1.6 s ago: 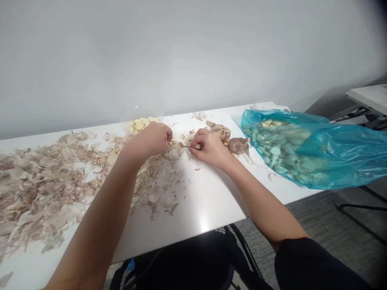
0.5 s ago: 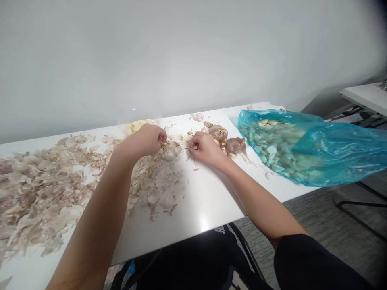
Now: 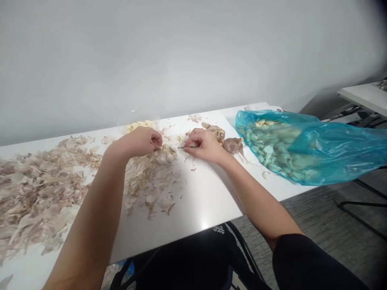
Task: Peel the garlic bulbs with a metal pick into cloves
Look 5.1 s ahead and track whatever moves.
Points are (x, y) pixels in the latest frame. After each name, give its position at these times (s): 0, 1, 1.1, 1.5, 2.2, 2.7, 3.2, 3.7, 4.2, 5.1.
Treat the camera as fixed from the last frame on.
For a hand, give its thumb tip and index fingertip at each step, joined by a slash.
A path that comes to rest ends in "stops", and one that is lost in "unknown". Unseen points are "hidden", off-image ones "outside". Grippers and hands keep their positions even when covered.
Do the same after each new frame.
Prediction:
right hand: (186, 149)/(186, 149) (185, 152)/(185, 153) (185, 152)/(184, 153) (185, 152)/(184, 155) (185, 150)/(185, 153) (183, 148)/(184, 152) (186, 145)/(185, 146) (182, 148)/(181, 148) (182, 146)/(181, 147) (199, 148)/(196, 152)

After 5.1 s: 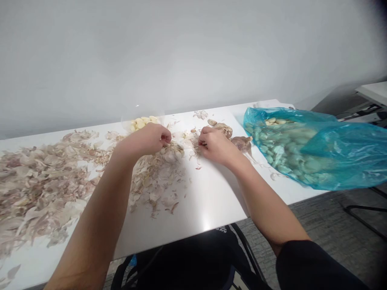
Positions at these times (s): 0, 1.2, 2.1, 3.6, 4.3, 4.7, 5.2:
partly peeled garlic bulb: (173, 152) (177, 163) (175, 164) stops
thin metal pick: (198, 146) (193, 159) (193, 161) (194, 161) (186, 168) (187, 169) (192, 164)
left hand: (160, 145)/(165, 148) (174, 154)/(175, 156) stops
right hand: (204, 146)/(202, 150) (190, 163)/(188, 162) (191, 164)/(189, 162) (191, 164)/(190, 163) (192, 167)/(188, 169) (194, 168)/(189, 172) (198, 165)/(192, 165)

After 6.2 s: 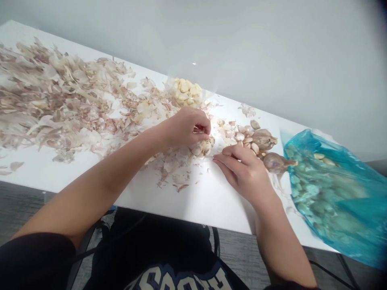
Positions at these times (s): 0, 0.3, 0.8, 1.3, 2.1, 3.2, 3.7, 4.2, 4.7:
thin metal pick: (213, 159) (217, 153) (220, 151) (218, 148) (219, 163) (221, 151) (220, 153) (223, 155) (220, 153)
right hand: (219, 161)/(216, 159) (222, 158)/(222, 154) (225, 155)/(224, 150) (220, 151)/(217, 148) (224, 161)/(221, 163) (220, 154)/(219, 150) (219, 155)/(217, 153) (227, 157)/(223, 156) (221, 155)/(218, 154)

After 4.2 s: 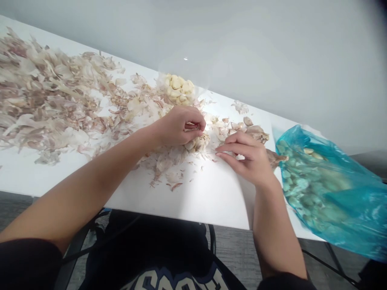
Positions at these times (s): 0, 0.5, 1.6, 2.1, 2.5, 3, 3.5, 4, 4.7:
partly peeled garlic bulb: (197, 141) (197, 141) (197, 141) (199, 140) (199, 132) (199, 133) (200, 132) (199, 131) (200, 129)
thin metal pick: (216, 152) (212, 151) (209, 154) (208, 162) (220, 144) (220, 141) (211, 145) (207, 150) (220, 143)
left hand: (201, 132)/(200, 135) (202, 133)/(201, 134) (202, 133)/(199, 135) (201, 130)/(200, 131) (196, 120)/(195, 123) (196, 121)/(195, 123) (198, 121)/(196, 124) (194, 117)/(194, 121) (193, 116)/(193, 120)
right hand: (220, 155)/(216, 154) (213, 152)/(211, 152) (212, 155)/(209, 156) (212, 159)/(208, 163) (225, 148)/(222, 145) (225, 146)/(221, 142) (217, 148)/(214, 148) (206, 152)/(203, 152) (225, 147)/(224, 145)

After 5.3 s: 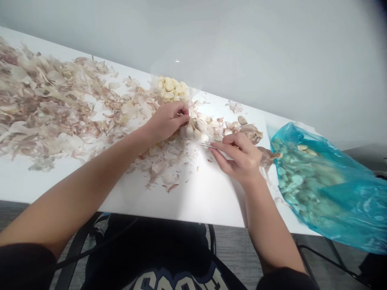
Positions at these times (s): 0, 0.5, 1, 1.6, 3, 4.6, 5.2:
thin metal pick: (210, 146) (208, 146) (208, 143) (215, 143) (208, 138) (208, 133) (213, 131)
left hand: (187, 118)/(186, 122) (187, 119)/(186, 122) (186, 118)/(185, 122) (185, 118)/(184, 120) (202, 128)/(195, 116) unknown
right hand: (214, 149)/(212, 146) (213, 151)/(210, 152) (214, 149)/(209, 147) (220, 147)/(217, 145) (212, 142)/(209, 140) (215, 141)/(210, 132) (220, 137)/(213, 135)

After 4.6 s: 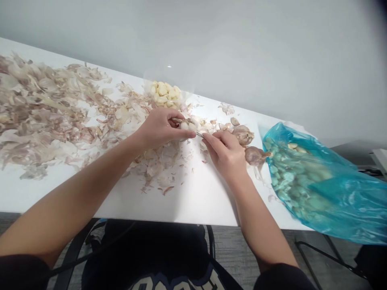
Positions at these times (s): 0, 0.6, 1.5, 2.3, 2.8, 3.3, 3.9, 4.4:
partly peeled garlic bulb: hidden (193, 127) (190, 125) (190, 128) (187, 121) (187, 121) (189, 124) (193, 122)
thin metal pick: (201, 135) (206, 133) (212, 130) (211, 132) (195, 146) (211, 132) (207, 136) (206, 136)
right hand: (209, 143)/(203, 135) (212, 139)/(206, 137) (213, 135)/(209, 130) (212, 136)/(207, 135) (197, 148)/(193, 149) (213, 137)/(209, 131) (211, 137)/(208, 141) (211, 136)/(209, 143)

